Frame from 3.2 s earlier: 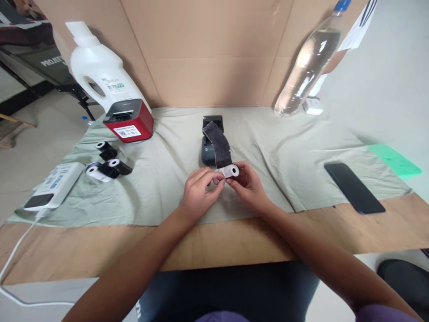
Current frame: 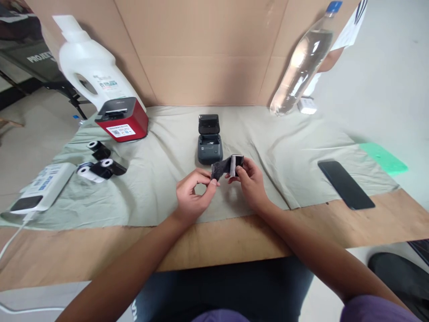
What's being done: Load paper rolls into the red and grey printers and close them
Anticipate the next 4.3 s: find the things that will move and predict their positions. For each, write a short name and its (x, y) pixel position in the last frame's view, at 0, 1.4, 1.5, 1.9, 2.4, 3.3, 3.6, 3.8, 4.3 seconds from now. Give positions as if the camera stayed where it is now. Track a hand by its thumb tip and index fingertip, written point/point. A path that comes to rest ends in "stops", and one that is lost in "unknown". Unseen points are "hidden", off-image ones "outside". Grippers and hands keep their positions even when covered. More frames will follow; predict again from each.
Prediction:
white paper roll with black wrapper: (234, 166) (222, 178) (221, 182) (225, 187) (228, 187) (225, 181) (221, 178) (221, 180) (226, 180)
left hand: (215, 181)/(211, 187) (202, 171)/(203, 168) (210, 179)/(216, 174) (217, 188)/(219, 188) (219, 186)/(212, 192) (229, 186)/(231, 172) (226, 183)/(228, 167) (226, 185)/(226, 170) (218, 181)/(217, 180)
right hand: (235, 164)/(234, 160) (226, 174)/(216, 169) (223, 177)/(212, 174) (226, 173)/(217, 180) (226, 174)/(220, 179) (233, 169)/(222, 173) (228, 178)/(220, 168) (227, 179)/(219, 172) (225, 184)/(220, 176)

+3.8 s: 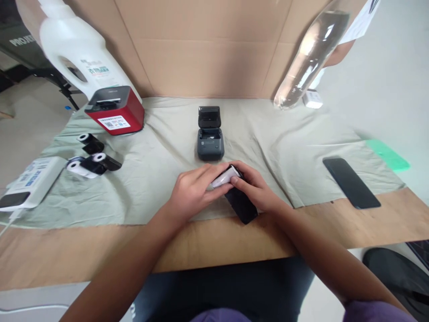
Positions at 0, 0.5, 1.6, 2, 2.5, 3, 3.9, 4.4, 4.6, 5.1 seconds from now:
left hand: (229, 184)/(229, 167) (220, 178)/(218, 178) (218, 184)/(222, 182) (216, 181)/(218, 181) (214, 181)/(220, 178) (217, 184)/(219, 186) (216, 177)/(217, 180) (215, 179)/(212, 181) stops
right hand: (230, 177)/(221, 169) (227, 181)/(221, 173) (229, 179)/(224, 177) (225, 185)/(222, 178) (224, 186)/(219, 178) (223, 187)/(220, 181) (226, 183)/(224, 174) (224, 185)/(222, 176) (224, 185)/(221, 177) (225, 185)/(223, 180)

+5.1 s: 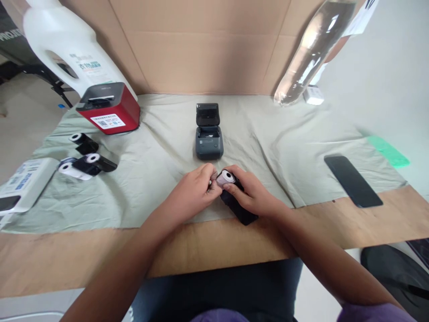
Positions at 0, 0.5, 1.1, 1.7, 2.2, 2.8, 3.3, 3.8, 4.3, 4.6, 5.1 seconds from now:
white paper roll with black wrapper: (225, 179) (227, 175) (227, 175) (232, 182) (232, 173) (230, 181) (230, 186) stops
left hand: (214, 182)/(212, 185) (219, 176)/(221, 178) (210, 175)/(215, 179) (229, 173)/(225, 183) (230, 176)/(217, 176) (226, 180)/(218, 189) (228, 181)/(216, 191) (227, 181)/(214, 192) (226, 181)/(215, 191) (225, 189)/(216, 193) (224, 183)/(215, 193)
right hand: (224, 186)/(223, 180) (226, 179)/(223, 174) (227, 178)/(225, 174) (236, 180)/(228, 177) (234, 173)/(229, 171) (228, 178)/(225, 177) (230, 180)/(225, 181) (231, 183)/(226, 183) stops

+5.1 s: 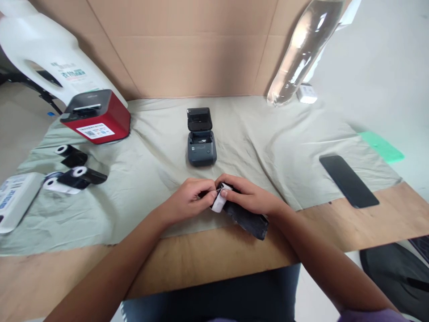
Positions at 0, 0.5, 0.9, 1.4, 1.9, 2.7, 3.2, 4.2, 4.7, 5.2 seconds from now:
white paper roll with black wrapper: (221, 198) (221, 196) (220, 198) (218, 198) (217, 198) (218, 197) (218, 197) (216, 187) (208, 180) (209, 184)
left hand: (216, 192)/(208, 203) (215, 191)/(207, 202) (214, 195)/(208, 202) (218, 192)/(209, 203) (217, 188)/(207, 201) (215, 184)/(206, 198) (214, 182)/(204, 197) (213, 178)/(204, 190) (203, 170)/(198, 181) (206, 174)/(203, 185)
right hand: (219, 193)/(215, 193) (219, 193)/(215, 191) (217, 190)/(213, 192) (218, 190)/(213, 194) (218, 189)/(213, 192) (219, 187)/(213, 190) (220, 187)/(215, 191) (217, 180)/(218, 174) (227, 188)/(222, 172) (223, 192)/(218, 184)

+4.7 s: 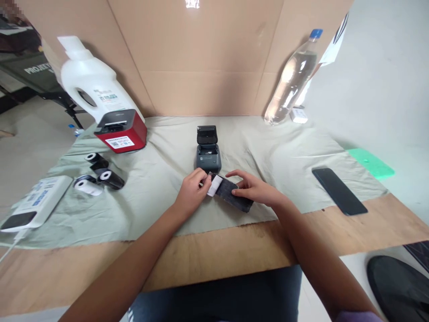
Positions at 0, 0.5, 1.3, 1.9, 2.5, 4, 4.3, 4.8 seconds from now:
white paper roll with black wrapper: (214, 185) (216, 189) (211, 192) (212, 192) (205, 187) (221, 188) stops
left hand: (210, 176)/(205, 186) (213, 180)/(209, 189) (212, 181)/(211, 191) (211, 207)/(213, 180) (203, 197)/(208, 178) (218, 198)/(223, 177) (219, 200)/(224, 170) (214, 192)/(223, 182)
right hand: (230, 192)/(226, 179) (228, 195)/(223, 188) (219, 192)/(219, 187) (222, 189)/(221, 188) (230, 179)/(230, 181) (222, 189)/(229, 181) (226, 191)/(229, 174) (229, 186)/(227, 177)

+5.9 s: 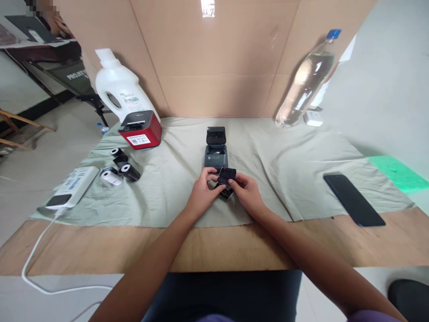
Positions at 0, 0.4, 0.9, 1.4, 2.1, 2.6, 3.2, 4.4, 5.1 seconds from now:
white paper roll with black wrapper: (226, 185) (224, 188) (224, 188) (222, 186) (221, 179) (223, 184) (220, 179) (196, 170) (200, 173)
left hand: (224, 185)/(217, 173) (224, 187)/(216, 176) (222, 185)/(216, 178) (220, 183)/(217, 176) (221, 181)/(218, 173) (219, 184)/(220, 181) (216, 174)/(220, 178) (204, 178)/(195, 156) (206, 180)/(198, 159)
right hand: (228, 180)/(226, 181) (228, 185)/(225, 188) (229, 185)/(228, 188) (227, 185)/(228, 191) (224, 183)/(222, 180) (226, 180)/(224, 179) (223, 182)/(225, 175) (203, 169)/(207, 174) (208, 169)/(210, 177)

